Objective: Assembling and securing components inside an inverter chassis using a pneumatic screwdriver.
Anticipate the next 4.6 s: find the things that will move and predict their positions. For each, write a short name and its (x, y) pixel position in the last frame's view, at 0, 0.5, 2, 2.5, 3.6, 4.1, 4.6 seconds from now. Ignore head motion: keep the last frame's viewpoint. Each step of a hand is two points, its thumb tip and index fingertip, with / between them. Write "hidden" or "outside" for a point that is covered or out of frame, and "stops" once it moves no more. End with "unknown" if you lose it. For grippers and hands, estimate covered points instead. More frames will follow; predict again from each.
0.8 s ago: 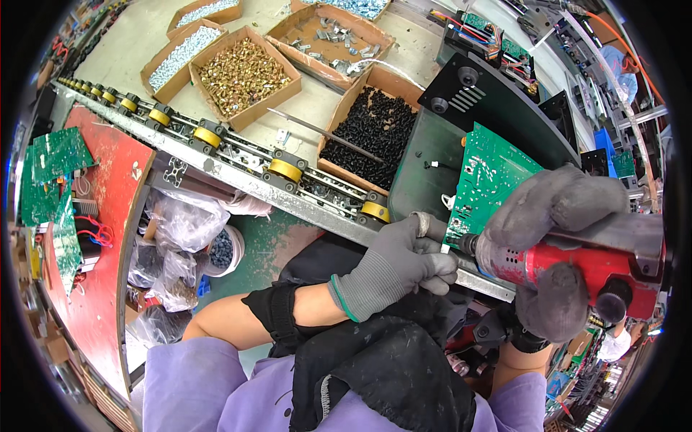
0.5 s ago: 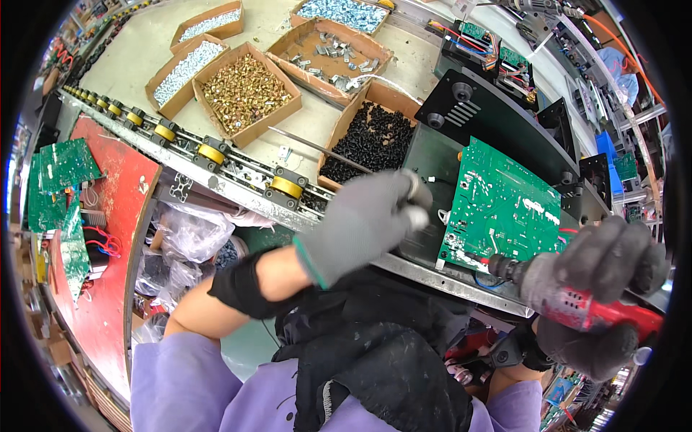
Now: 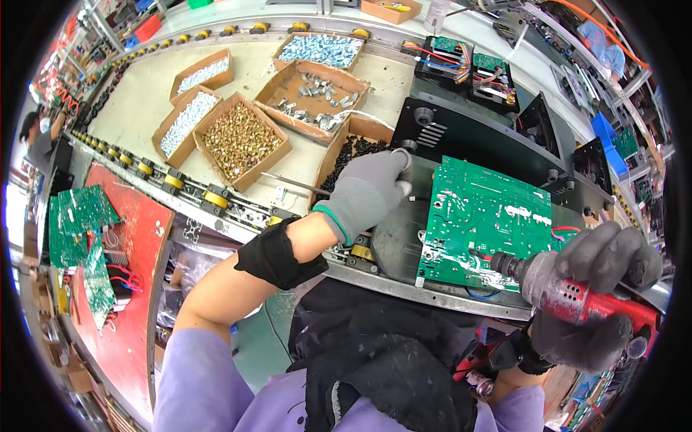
red pneumatic screwdriver: (573, 294) (582, 297) (590, 286) (623, 310) (607, 302) (600, 295) (601, 293)
small silver metal bracket: hidden hidden hidden hidden (512, 317) (530, 298) (541, 297)
left hand: (403, 187)/(400, 177) (404, 193)/(404, 179) (317, 106)/(314, 107) (333, 95)/(328, 93) (511, 332)/(511, 323) (535, 302)/(534, 304) (540, 302)/(539, 304)
right hand: (616, 333)/(630, 264) (616, 344)/(635, 264) (639, 332)/(636, 289) (642, 315)/(652, 281) (629, 299)/(634, 263) (632, 293)/(632, 250) (630, 291)/(631, 247)

